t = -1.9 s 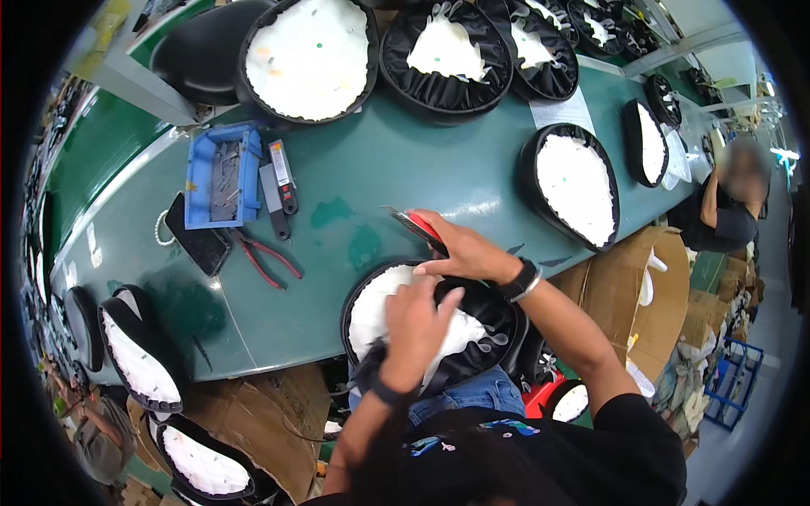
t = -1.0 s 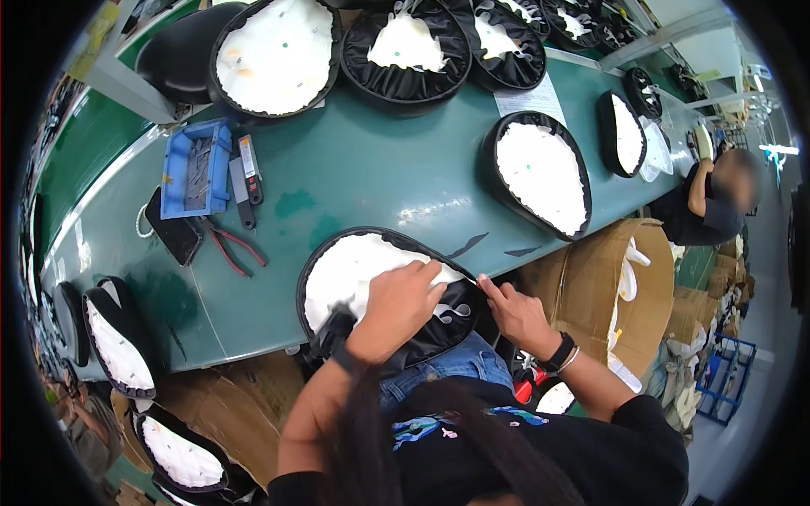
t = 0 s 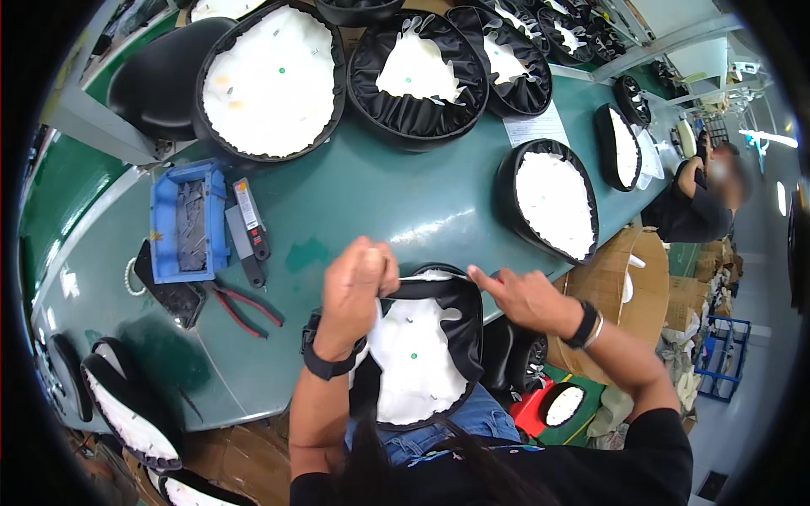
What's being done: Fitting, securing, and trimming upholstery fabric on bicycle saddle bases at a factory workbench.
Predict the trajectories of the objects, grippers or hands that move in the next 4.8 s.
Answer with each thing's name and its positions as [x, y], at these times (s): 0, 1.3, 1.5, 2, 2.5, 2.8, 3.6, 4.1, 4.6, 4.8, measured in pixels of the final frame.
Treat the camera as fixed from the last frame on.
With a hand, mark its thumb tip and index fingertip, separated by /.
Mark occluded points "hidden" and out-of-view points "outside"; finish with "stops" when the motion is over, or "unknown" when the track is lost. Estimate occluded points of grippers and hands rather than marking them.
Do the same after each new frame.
red utility knife: [473, 275] [537, 184] [515, 196] [479, 167] [506, 136] [489, 125] [499, 184] [525, 281] [481, 293] [478, 295]
black saddle with white base: [415, 352] [379, 198] [191, 34] [133, 15] [133, 15] [133, 15] hidden hidden hidden hidden
saddle with orange-stained white base: [271, 82] [271, 82] [271, 82] [271, 73] [163, 8] [110, 58] stops
smooth black saddle: [162, 82] [162, 82] [162, 82] [162, 82] [162, 82] [177, 81] [94, 155] stops
black-rimmed saddle with white base: [225, 8] [225, 8] [225, 8] [225, 8] [225, 8] [225, 8] [225, 3] [167, 41] stops
black-covered saddle with green dot: [418, 73] [418, 73] [418, 73] [418, 73] [418, 73] [423, 70] [400, 129] [446, 263] [413, 353] [403, 356]
left hand: [389, 256]/[390, 278] [306, 282]/[305, 256] [159, 74]/[187, 71] [272, 131]/[293, 120] [182, 22]/[164, 31] [271, 91]/[271, 77] [219, 38]/[214, 37] [208, 91]/[210, 87] [386, 346]/[362, 332] [419, 302]/[403, 306]
right hand: [503, 293]/[472, 267] [526, 186]/[524, 171] [494, 208]/[500, 199] [464, 152]/[474, 158] [486, 126]/[497, 132] [463, 125]/[475, 126] [470, 190]/[486, 187] [505, 295]/[513, 266] [474, 324]/[472, 295] [473, 325]/[477, 297]

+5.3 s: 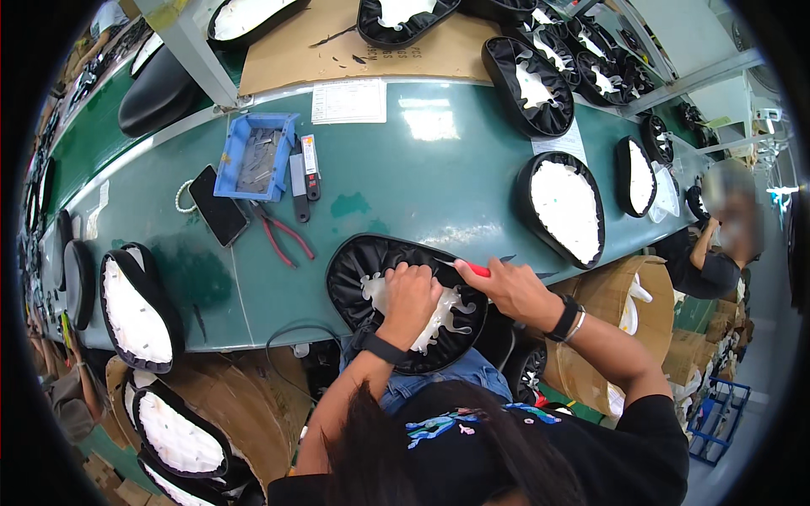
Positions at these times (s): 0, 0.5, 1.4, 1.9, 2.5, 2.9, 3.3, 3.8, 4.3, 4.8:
red utility knife: [473, 268] [496, 277] [491, 259] [492, 273] [489, 256] [460, 235] [483, 265] [487, 268] [481, 337] [418, 211]
black-covered saddle with green dot: [408, 304] [411, 296] [416, 265] [421, 246] [416, 242] [416, 269] [422, 259] [411, 230] [415, 254] [405, 280]
black fabric strip with white backing: hidden hidden hidden hidden hidden hidden hidden hidden [310, 247] [325, 274]
left hand: [433, 281]/[426, 285] [458, 284]/[445, 280] [472, 246]/[462, 238] [485, 247]/[474, 247] [420, 210]/[406, 208] [435, 240]/[419, 245] [442, 241]/[424, 244] [416, 212]/[395, 219] [277, 204]/[277, 219] [452, 287]/[441, 275]
right hand: [489, 285]/[459, 262] [506, 292]/[483, 267] [499, 278]/[497, 245] [496, 301]/[500, 268] [499, 277]/[492, 248] [483, 249]/[458, 227] [499, 291]/[488, 255] [498, 295]/[487, 257] [477, 357]/[490, 326] [424, 243]/[414, 201]

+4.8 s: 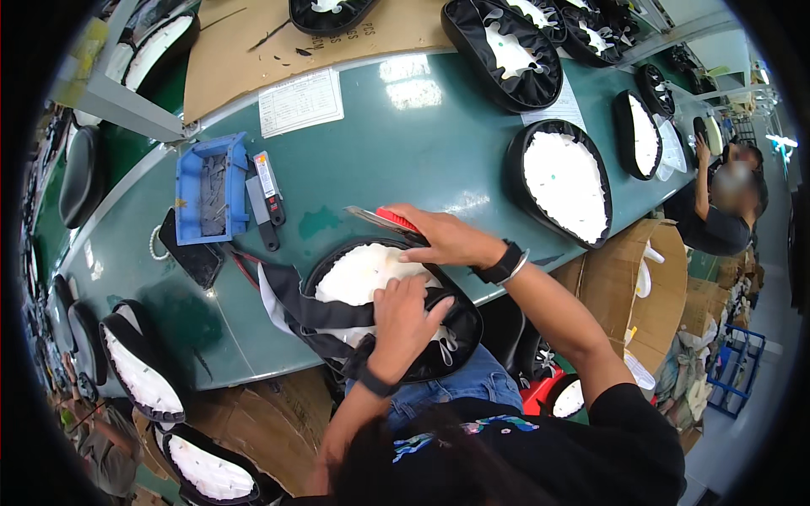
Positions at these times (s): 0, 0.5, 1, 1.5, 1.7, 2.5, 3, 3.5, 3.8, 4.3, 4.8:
red utility knife: [392, 220] [475, 302] [488, 280] [469, 298] [484, 247] [490, 274] [506, 274] [506, 160] [490, 185] [481, 200] [463, 269]
black-covered saddle with green dot: [386, 307] [389, 313] [397, 260] [387, 249] [379, 257] [410, 283] [414, 283] [266, 32] [157, 47] stops
black-covered saddle with loose fabric flap: [332, 11] [332, 11] [332, 11] [332, 11] [332, 11] [332, 11] [332, 11] [332, 11] outside [379, 214] [397, 311]
black fabric strip with white backing: [304, 307] [308, 315] [329, 292] [328, 227] [405, 218] [342, 224] [293, 297] [258, 329] stops
left hand: [443, 297]/[429, 286] [433, 312]/[421, 317] [471, 301]/[456, 303] [431, 218]/[414, 230] [389, 204]/[371, 206] [195, 244]/[254, 245] [230, 249]/[206, 233] [201, 59]/[227, 56] [272, 7]/[269, 26] [366, 265]/[358, 247] [430, 286]/[413, 287]
right hand: [405, 256]/[385, 210] [486, 321]/[465, 293] [496, 305]/[492, 273] [468, 321]/[483, 283] [494, 271]/[487, 235] [497, 304]/[495, 265] [478, 303]/[512, 265] [487, 172]/[495, 158] [474, 202]/[483, 186] [465, 217]/[468, 195] [463, 292]/[460, 267]

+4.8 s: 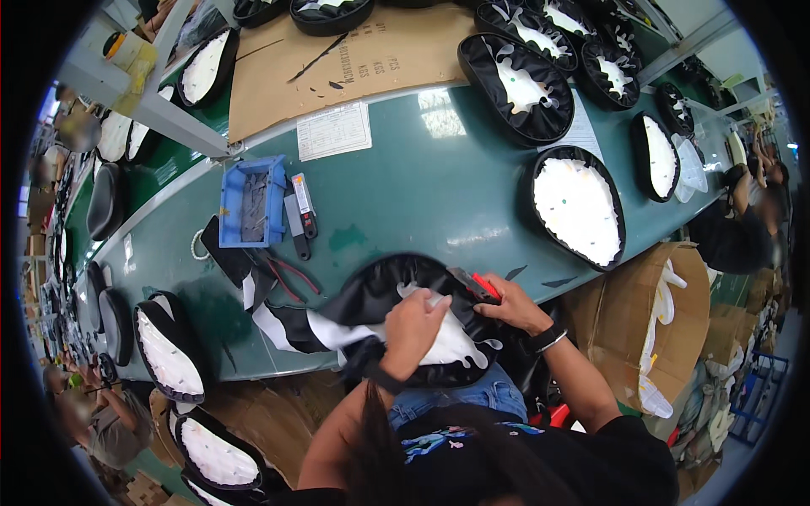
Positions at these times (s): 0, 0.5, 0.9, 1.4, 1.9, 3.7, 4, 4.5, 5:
red utility knife: [478, 286] [479, 293] [499, 309] [490, 304] [506, 325] [464, 253] [455, 250] [456, 249] [443, 231]
black-covered saddle with loose fabric flap: [415, 321] [421, 321] [421, 321] [424, 319] [420, 317] [383, 302] [389, 310] [408, 315] [410, 302]
left hand: [445, 299]/[430, 299] [452, 294]/[438, 308] [456, 315]/[451, 310] [463, 319]/[458, 307] [496, 336]/[475, 327] [386, 279]/[388, 282] [285, 323]/[273, 301] [421, 277]/[407, 266] [395, 249]/[395, 250]
right hand: [477, 307]/[476, 284] [495, 313]/[470, 282] [515, 325]/[489, 300] [509, 325]/[490, 298] [514, 352]/[510, 320] [494, 260]/[465, 243] [487, 255]/[454, 239] [485, 256]/[456, 238] [475, 229]/[444, 215]

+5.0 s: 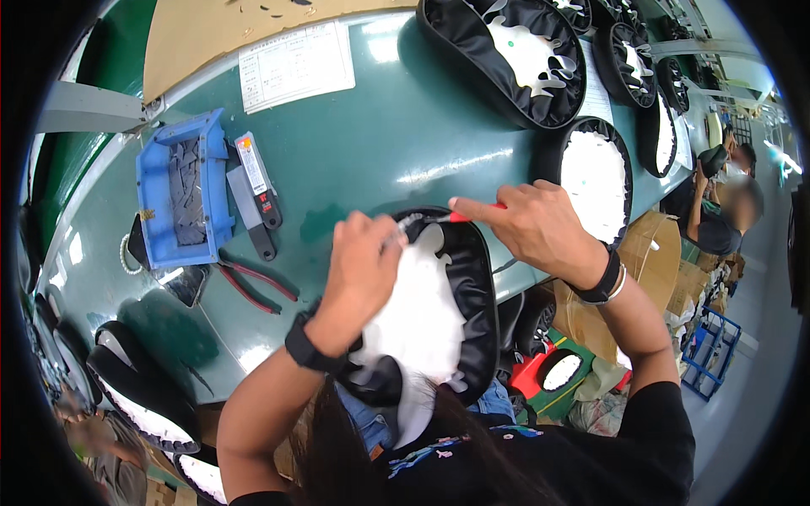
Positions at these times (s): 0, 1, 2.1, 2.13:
red utility knife: [461, 216] [507, 232] [470, 235] [468, 235]
black-covered saddle with loose fabric flap: [420, 310] [440, 292] [435, 317] [432, 316]
left hand: [395, 240]/[393, 240] [415, 260]/[388, 275] [359, 321]/[339, 317] [381, 314]/[359, 307]
right hand: [501, 214]/[463, 195] [524, 242]/[487, 220] [473, 277]/[462, 217] [471, 276]/[461, 217]

